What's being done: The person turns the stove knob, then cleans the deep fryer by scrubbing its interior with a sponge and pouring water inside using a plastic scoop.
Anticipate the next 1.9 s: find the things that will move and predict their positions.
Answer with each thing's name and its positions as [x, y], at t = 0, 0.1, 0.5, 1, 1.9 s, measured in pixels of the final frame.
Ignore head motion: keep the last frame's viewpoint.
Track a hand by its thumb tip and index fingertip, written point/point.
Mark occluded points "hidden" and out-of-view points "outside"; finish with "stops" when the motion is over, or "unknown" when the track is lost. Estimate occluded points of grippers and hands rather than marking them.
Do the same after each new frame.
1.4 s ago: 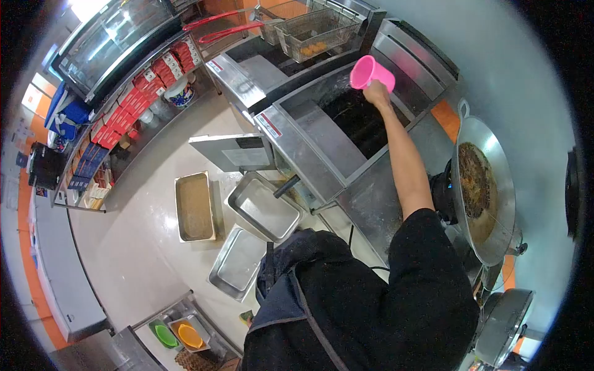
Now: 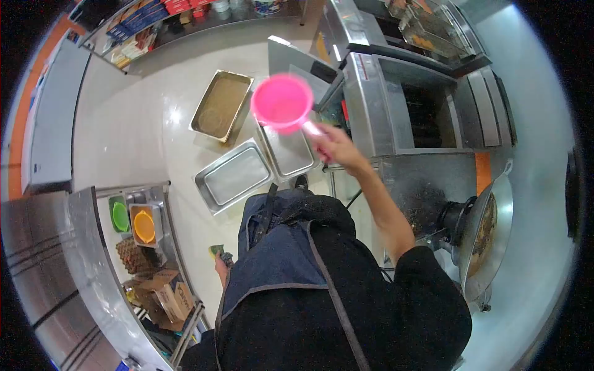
pink plastic scoop: [283, 103] [259, 146] [244, 187] [244, 183] [249, 177]
green-yellow sponge with steel scourer: [219, 253] [218, 259] [215, 288] [231, 316] [240, 327]
left hand: [217, 246]/[223, 250] [215, 251]/[221, 255] [212, 284]/[219, 285] [227, 309]/[234, 310] [233, 321]/[242, 322]
right hand: [314, 136]/[311, 129] [282, 158]/[280, 157] [248, 189]/[254, 193] [249, 188]/[252, 192] [247, 183]/[252, 182]

